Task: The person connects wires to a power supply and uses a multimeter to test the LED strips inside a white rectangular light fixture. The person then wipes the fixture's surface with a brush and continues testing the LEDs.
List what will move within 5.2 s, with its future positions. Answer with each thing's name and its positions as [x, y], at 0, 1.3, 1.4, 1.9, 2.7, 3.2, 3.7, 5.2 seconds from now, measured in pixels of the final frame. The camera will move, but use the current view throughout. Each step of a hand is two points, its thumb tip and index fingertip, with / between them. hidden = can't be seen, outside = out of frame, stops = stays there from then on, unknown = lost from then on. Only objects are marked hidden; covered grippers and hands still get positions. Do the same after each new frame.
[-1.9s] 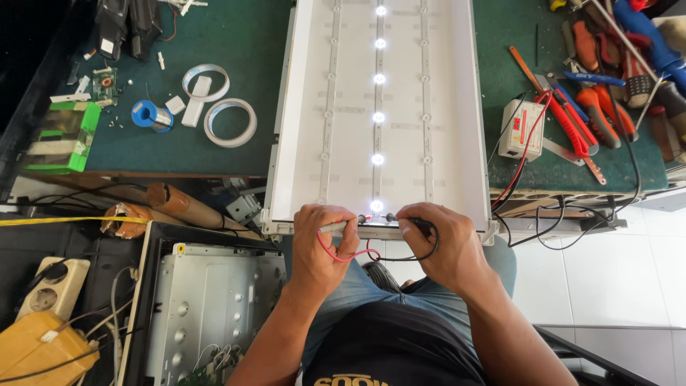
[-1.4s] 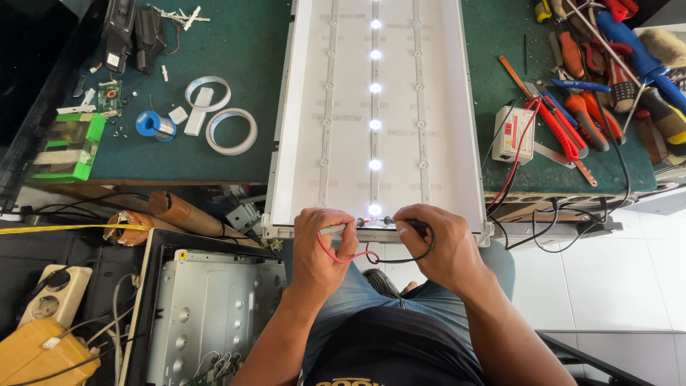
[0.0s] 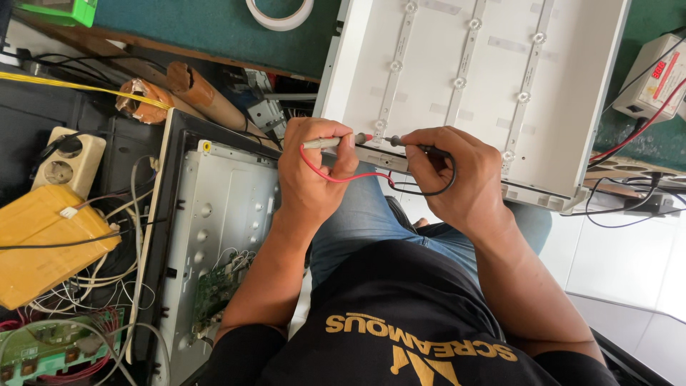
black test probe with black lead: [418, 146] [407, 144] [407, 144] [403, 143] [400, 140] [403, 140] [402, 140] [388, 144]

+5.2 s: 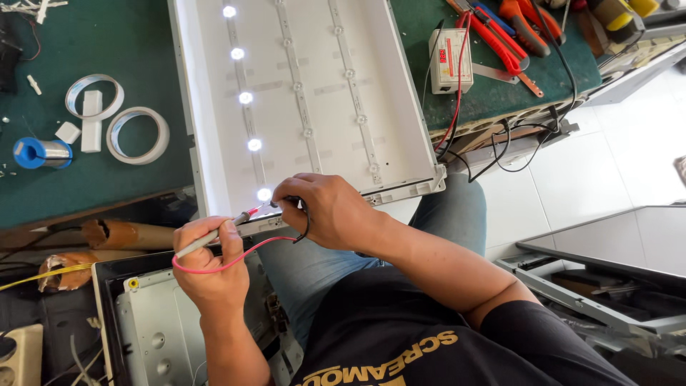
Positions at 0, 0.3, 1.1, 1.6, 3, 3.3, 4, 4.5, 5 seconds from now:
white backlight panel with LED strips: [298, 91] [298, 91] [298, 91] [298, 91] [298, 91] [298, 91] [298, 91] [273, 107] [311, 165]
grey test probe with red lead: [214, 234] [213, 234] [214, 235] [218, 237] [330, 287] [328, 277] hidden hidden hidden
black test probe with black lead: [294, 202] [296, 198] [291, 185] [290, 178] [392, 261] [392, 261] hidden hidden hidden
left hand: [229, 226]/[223, 228] [229, 227]/[222, 228] [229, 230]/[225, 231] [232, 238]/[227, 235] [352, 312]/[352, 305] [351, 288]/[346, 284] [333, 257]/[338, 238] [197, 252]/[216, 229] [209, 247]/[197, 221]
right hand: [283, 207]/[278, 207] [282, 209]/[275, 207] [283, 211]/[279, 209] [292, 217]/[285, 212] [524, 166]/[522, 170] [504, 223]/[494, 219] [413, 228]/[414, 211] [416, 222]/[410, 222] [467, 197]/[453, 191]

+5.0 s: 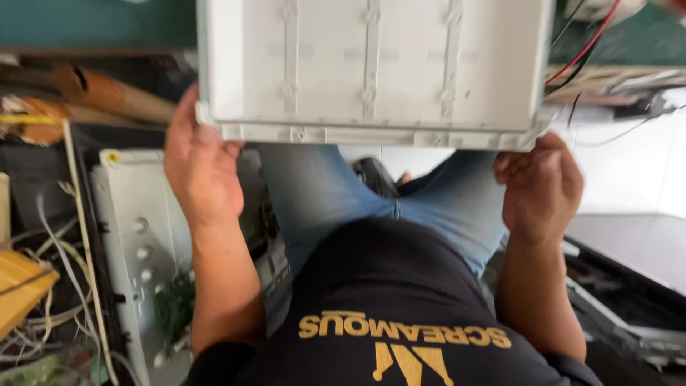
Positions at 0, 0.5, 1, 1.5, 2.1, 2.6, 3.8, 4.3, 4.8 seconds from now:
white backlight panel with LED strips: [372, 54] [373, 22] [402, 110] [380, 73] [361, 62] [372, 79] [374, 76] [376, 65] [375, 69]
left hand: [211, 134]/[198, 94] [207, 155]/[197, 98] [197, 142]/[180, 135] [348, 135]/[340, 120] [338, 144]/[327, 132] [380, 146]/[351, 126] [366, 144]/[329, 143] [376, 178]/[319, 181] [367, 170]/[332, 164]
right hand: [553, 157]/[530, 142] [562, 153]/[545, 155] [541, 204]/[514, 181] [546, 196]/[530, 167] [470, 193]/[495, 154] [539, 178]/[519, 151] [556, 179]/[505, 131] [517, 159]/[495, 130] [552, 169]/[510, 126]

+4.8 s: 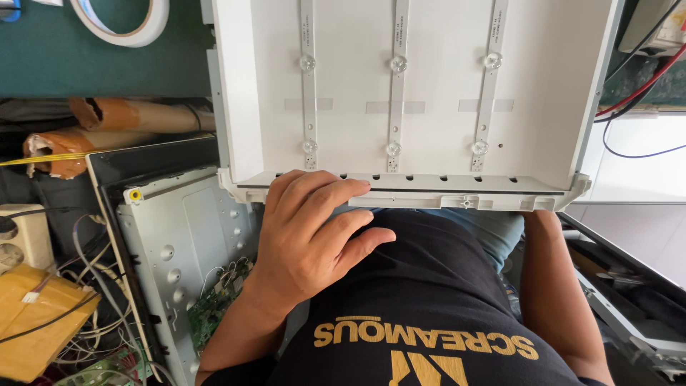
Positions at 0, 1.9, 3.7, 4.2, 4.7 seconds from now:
white backlight panel with LED strips: [403, 91] [372, 98] [377, 88] [389, 97] [383, 98]
left hand: [399, 240]/[361, 227] [413, 205]/[391, 194] [401, 253]/[356, 257] [394, 251]/[348, 253] [394, 250]/[364, 244]
right hand: [587, 185]/[544, 135] [538, 151]/[545, 150] [515, 155]/[566, 154] [573, 192]/[538, 142] [564, 193]/[534, 142]

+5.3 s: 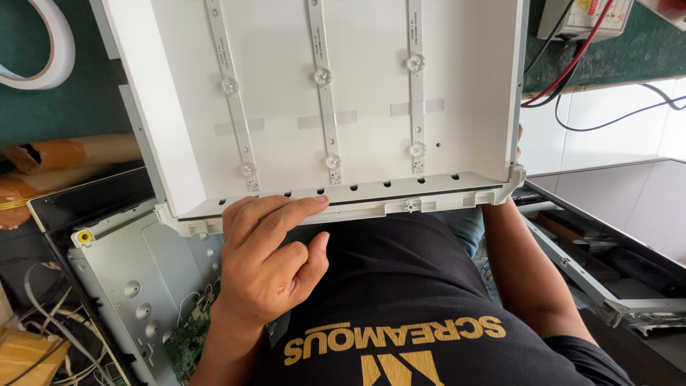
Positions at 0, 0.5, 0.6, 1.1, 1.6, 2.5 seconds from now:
left hand: [324, 237]/[292, 275] [340, 251]/[324, 245] [344, 259]/[312, 265] [343, 256]/[321, 250] [345, 258]/[312, 267] [329, 240]/[292, 277]
right hand: [515, 150]/[507, 140] [524, 171]/[491, 127] [526, 172]/[492, 125] [529, 171]/[494, 123] [531, 170]/[492, 125] [535, 166]/[500, 130]

